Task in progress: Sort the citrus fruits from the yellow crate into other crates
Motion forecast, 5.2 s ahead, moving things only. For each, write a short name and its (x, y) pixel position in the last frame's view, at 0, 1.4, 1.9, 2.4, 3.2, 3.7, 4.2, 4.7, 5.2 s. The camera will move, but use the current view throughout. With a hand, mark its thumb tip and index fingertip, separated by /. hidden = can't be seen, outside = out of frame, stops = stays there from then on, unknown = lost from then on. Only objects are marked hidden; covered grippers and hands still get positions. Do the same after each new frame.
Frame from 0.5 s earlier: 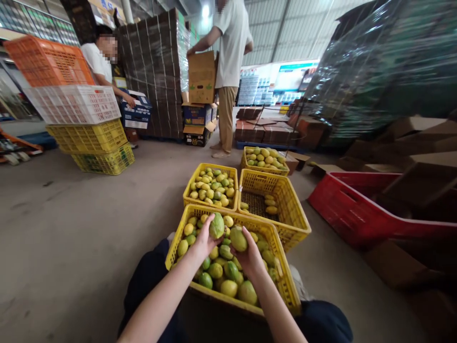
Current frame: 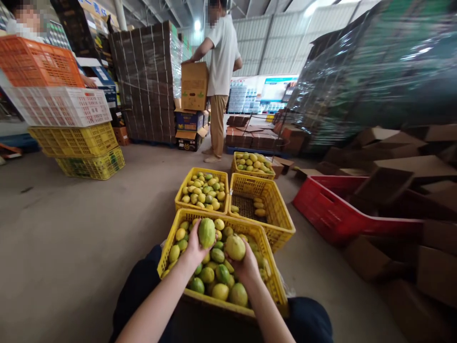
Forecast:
green lemon: (206, 232) (199, 215) (217, 233) (225, 232) (235, 230) (235, 231) (238, 231) stops
yellow lemon: (235, 248) (236, 232) hidden hidden (203, 221) (203, 218) (199, 214) (198, 211) (202, 213)
left hand: (201, 220)/(210, 221) (196, 208)/(206, 208) (216, 218)/(217, 218) unknown
right hand: (237, 234)/(234, 239) (239, 218)/(234, 226) unknown

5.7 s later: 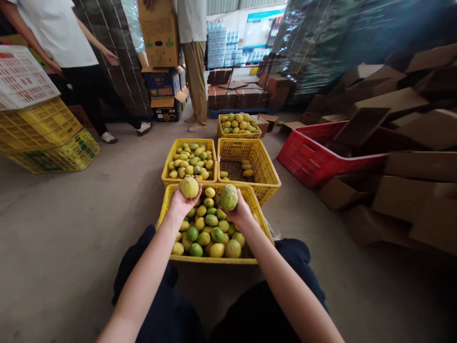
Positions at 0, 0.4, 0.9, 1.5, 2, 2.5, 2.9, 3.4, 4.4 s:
green lemon: (228, 198) (228, 193) (230, 192) (241, 182) (233, 184) (227, 186) (232, 191) stops
yellow lemon: (189, 188) (188, 185) (186, 184) (180, 177) (196, 180) (197, 180) (189, 188) (194, 186) (196, 189)
left hand: (185, 181)/(192, 175) (180, 178)/(189, 175) (179, 178)/(189, 176) (187, 177)/(178, 172) (198, 181)/(194, 172) (188, 178)/(196, 171) (186, 176)/(196, 179) (188, 177)/(201, 174) (190, 180)/(197, 176)
right hand: (235, 188)/(226, 188) (232, 187)/(226, 186) (236, 184)/(227, 186) (231, 184)/(248, 180) (229, 185)/(237, 181) (234, 185)/(231, 182) (236, 181)/(229, 186) (238, 181)/(227, 182) (236, 185)/(231, 181)

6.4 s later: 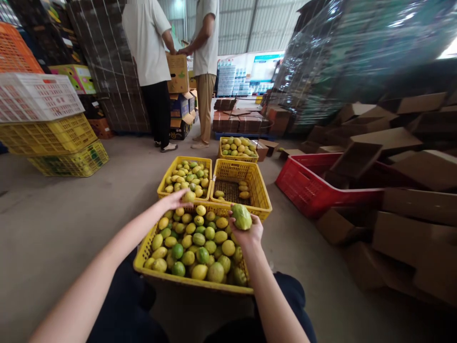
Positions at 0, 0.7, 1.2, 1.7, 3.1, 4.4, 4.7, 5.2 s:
green lemon: (241, 217) (224, 229) (222, 247) (226, 188) stops
dark green bumpy lemon: hidden hidden hidden hidden (242, 227) (206, 230) stops
large yellow-green lemon: (216, 272) (216, 272) (216, 272) (216, 272) (216, 272) (190, 225) stops
right hand: (247, 214)/(242, 204) (225, 223)/(222, 220) (214, 229)/(218, 227) (211, 212)/(210, 212) (245, 215)/(239, 216) (211, 218)/(208, 222) (205, 217)/(200, 222) (208, 218)/(202, 220)

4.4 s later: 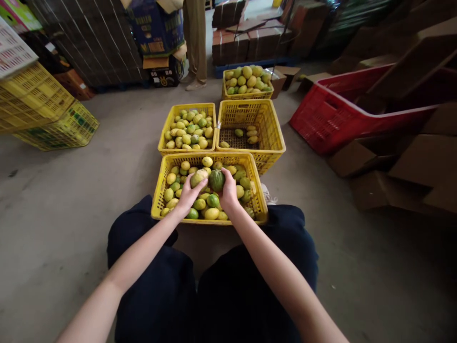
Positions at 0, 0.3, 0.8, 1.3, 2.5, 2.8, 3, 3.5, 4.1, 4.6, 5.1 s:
dark green bumpy lemon: (216, 180) (212, 183) (215, 180) (214, 177) (213, 179) (214, 179) (215, 179) (212, 179) (209, 170) (210, 169) (202, 169)
large yellow-green lemon: (199, 178) (193, 179) (195, 178) hidden (189, 178) (188, 176) (189, 176) (189, 178) (188, 169) (185, 169) (203, 179)
right hand: (221, 168)/(217, 172) (214, 167)/(209, 173) (218, 167)/(211, 171) (219, 166)/(211, 168) (217, 172)/(211, 171) (218, 172)/(212, 172) (219, 172)/(212, 171) (217, 172)/(208, 171) (200, 175)/(216, 160) (201, 175)/(216, 158) (209, 167)/(200, 174)

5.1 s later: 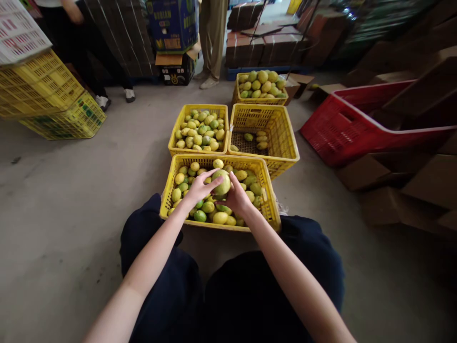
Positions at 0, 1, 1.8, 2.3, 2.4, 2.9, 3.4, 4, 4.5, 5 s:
dark green bumpy lemon: (221, 172) (205, 170) (203, 161) (207, 155) (209, 156) (206, 166) (198, 173) (192, 173) stops
large yellow-green lemon: (221, 183) (235, 174) (241, 163) (234, 162) (233, 163) (238, 166) (232, 169) (231, 176) (230, 177) (226, 177)
left hand: (224, 176)/(222, 170) (214, 179)/(208, 159) (212, 168)/(205, 159) (205, 162)/(203, 151) (205, 163)/(204, 151) (197, 162)/(210, 159) (193, 166)/(203, 162) (184, 165)/(195, 162) (186, 165)/(198, 166) (188, 168)/(198, 164)
right hand: (228, 171)/(217, 177) (229, 168)/(232, 169) (247, 159)/(245, 160) (242, 162)/(241, 161) (241, 162)/(241, 159) (239, 163)/(238, 159) (240, 164)/(233, 163) (235, 163)/(228, 168) (232, 164)/(228, 167) (228, 167)/(224, 168)

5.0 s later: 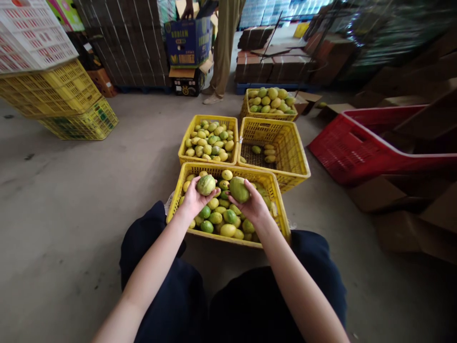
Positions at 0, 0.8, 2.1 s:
large yellow-green lemon: (239, 190) (250, 200) (273, 189)
left hand: (201, 178)/(210, 174) (204, 177)/(206, 177) (234, 153)/(231, 156)
right hand: (242, 180)/(237, 180) (252, 179)/(245, 185) (282, 180)/(277, 179)

